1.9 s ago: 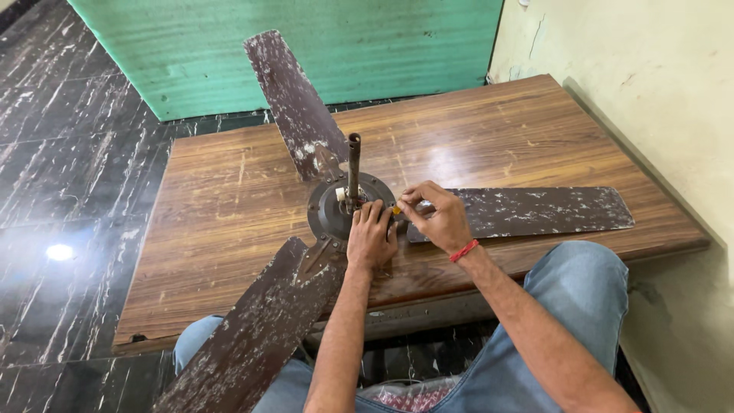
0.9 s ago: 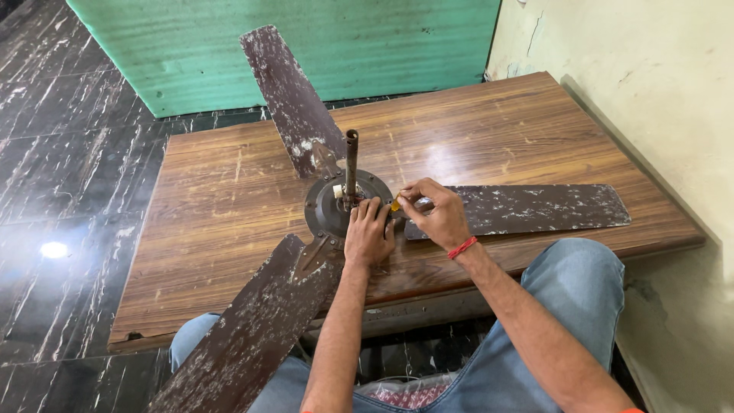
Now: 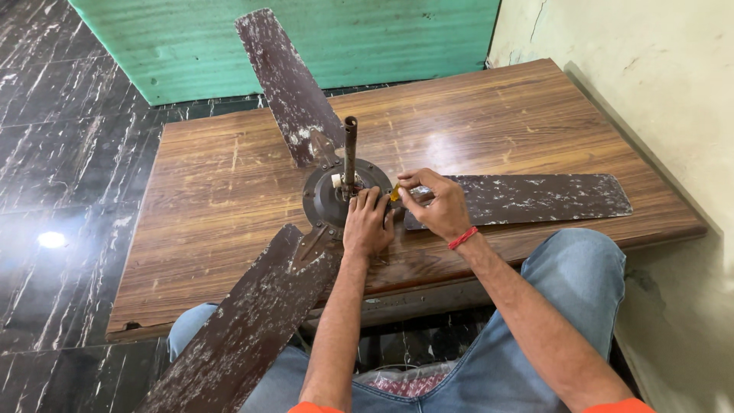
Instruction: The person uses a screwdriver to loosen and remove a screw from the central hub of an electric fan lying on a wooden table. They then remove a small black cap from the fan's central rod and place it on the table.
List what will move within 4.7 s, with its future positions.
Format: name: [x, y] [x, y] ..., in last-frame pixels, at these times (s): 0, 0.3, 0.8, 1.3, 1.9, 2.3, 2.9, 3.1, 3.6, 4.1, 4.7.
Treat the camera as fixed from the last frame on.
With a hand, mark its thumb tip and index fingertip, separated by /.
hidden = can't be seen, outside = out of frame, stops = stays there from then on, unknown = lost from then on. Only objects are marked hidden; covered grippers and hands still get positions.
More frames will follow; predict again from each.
yellow screwdriver: [395, 195] [395, 196] [394, 197] [392, 200] [391, 199] [388, 199] [389, 195] [391, 193] [434, 184] [447, 206] [399, 239]
left hand: [391, 214]/[386, 195] [391, 215]/[386, 195] [391, 217]/[387, 196] [392, 216]/[387, 196] [392, 215]/[387, 196] [392, 216]/[387, 197] [387, 236]/[379, 211] [387, 243]/[381, 212] [386, 244]/[377, 214] [367, 236]/[361, 222] [364, 271]/[367, 256]
right hand: [402, 191]/[401, 183] [400, 192]/[402, 187] [399, 195]/[401, 189] [396, 198]/[395, 187] [394, 193]/[401, 187] [391, 194]/[402, 190] [397, 196]/[406, 192] [397, 194]/[405, 190] [451, 166]/[452, 156] [441, 182]/[428, 178] [402, 248]/[397, 230]

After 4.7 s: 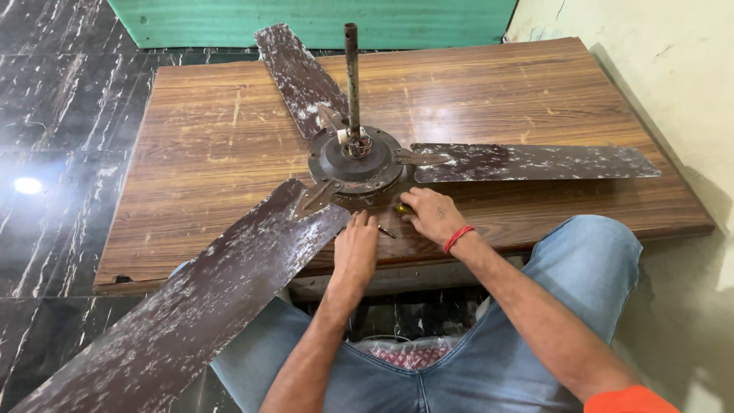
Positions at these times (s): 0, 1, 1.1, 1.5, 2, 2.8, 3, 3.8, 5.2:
yellow screwdriver: [404, 209] hidden hidden hidden hidden hidden hidden hidden [423, 217]
small black shackle cap: hidden [377, 221] [379, 220] [381, 216] [374, 216] [369, 198] [355, 178] [330, 2] [359, 33]
metal bolt: [387, 232] hidden hidden hidden hidden hidden hidden hidden [401, 61]
left hand: [365, 238]/[370, 223] [384, 226]/[374, 216] [387, 219]/[381, 211] [373, 199]/[389, 194] [358, 198]/[377, 210] [383, 203]/[373, 186] [369, 176]/[363, 169] [351, 2]/[334, 11] [388, 31]/[366, 38]
right hand: [406, 218]/[403, 199] [396, 228]/[397, 221] [397, 231]/[396, 221] [394, 213]/[389, 211] [388, 209]/[380, 203] [394, 192]/[385, 194] [395, 190]/[386, 193] [388, 201]/[382, 202] [398, 65]/[404, 49]

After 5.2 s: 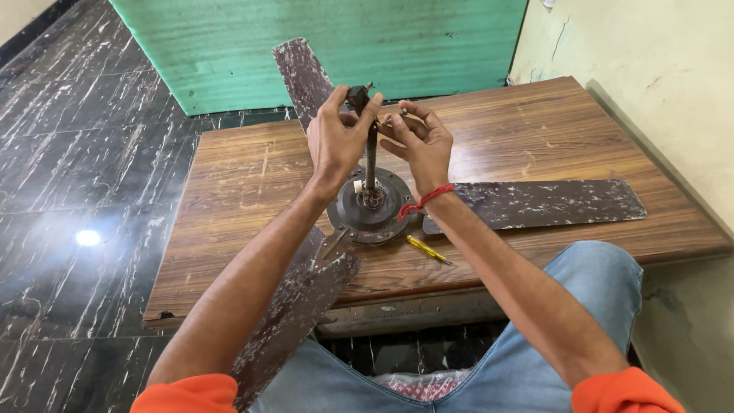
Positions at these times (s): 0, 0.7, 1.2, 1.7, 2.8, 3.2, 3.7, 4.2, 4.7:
small black shackle cap: [359, 99] [353, 100] [368, 101] [373, 104] [374, 110] [375, 111] [377, 113] [373, 115] [368, 110]
metal bolt: [397, 116] [396, 119] [397, 114] [399, 111] [398, 118] [398, 122] [400, 133] [397, 139] [384, 145]
left hand: [381, 95]/[365, 101] [372, 93]/[361, 110] [385, 102]/[367, 109] [389, 109]/[382, 107] [396, 114]/[383, 122] [392, 115]/[382, 121] [386, 120]/[374, 120] [385, 121]/[372, 115] [388, 115]/[356, 124]
right hand: [396, 119]/[401, 105] [395, 121]/[398, 107] [394, 118]/[399, 104] [392, 115]/[398, 106] [394, 123]/[397, 112] [397, 128]/[402, 115] [400, 135]/[406, 125] [398, 141]/[403, 133] [382, 150]/[388, 144]

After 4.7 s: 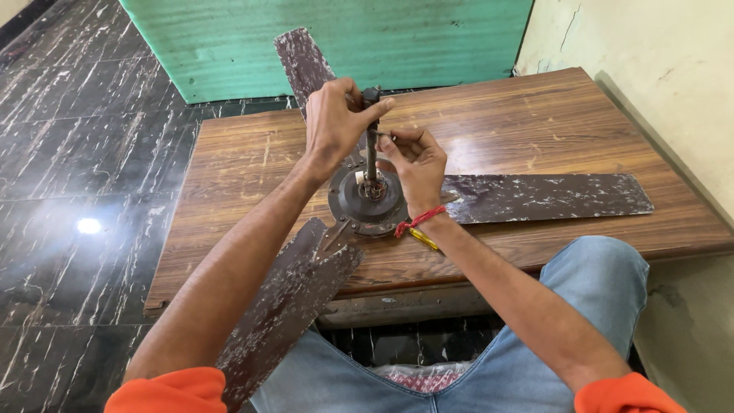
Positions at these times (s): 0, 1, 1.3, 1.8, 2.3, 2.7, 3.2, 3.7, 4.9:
left hand: [391, 104]/[358, 113] [393, 100]/[363, 103] [399, 102]/[365, 106] [398, 103]/[363, 110] [398, 101]/[364, 106] [396, 103]/[369, 94] [396, 104]/[375, 104] [395, 102]/[374, 99] [383, 96]/[376, 107]
right hand: [384, 140]/[391, 134] [370, 155]/[375, 147] [368, 152]/[373, 146] [367, 136]/[378, 130] [371, 136]/[389, 120] [369, 144]/[373, 137] [371, 135]/[374, 129] [369, 137]/[373, 129] [364, 138]/[368, 131]

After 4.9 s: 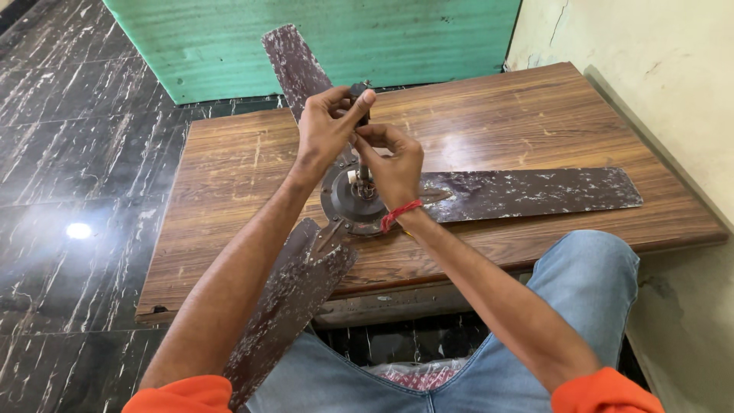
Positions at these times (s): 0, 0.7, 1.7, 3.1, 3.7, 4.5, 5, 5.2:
small black shackle cap: [359, 95] [365, 99] [368, 101] [364, 102] [352, 79] [353, 64] [351, 68] [347, 70]
left hand: [372, 94]/[366, 105] [362, 114]/[369, 101] [361, 132]/[356, 118] [368, 129]/[355, 105] [361, 139]/[349, 116] [347, 251]/[347, 249] [311, 241]/[327, 242] [316, 243]/[332, 243]
right hand: [354, 137]/[358, 130] [358, 135]/[361, 127] [366, 129]/[371, 110] [365, 130]/[369, 108] [385, 183]/[382, 162] [436, 215]/[424, 201] [428, 237]/[414, 220] [432, 230]/[416, 216]

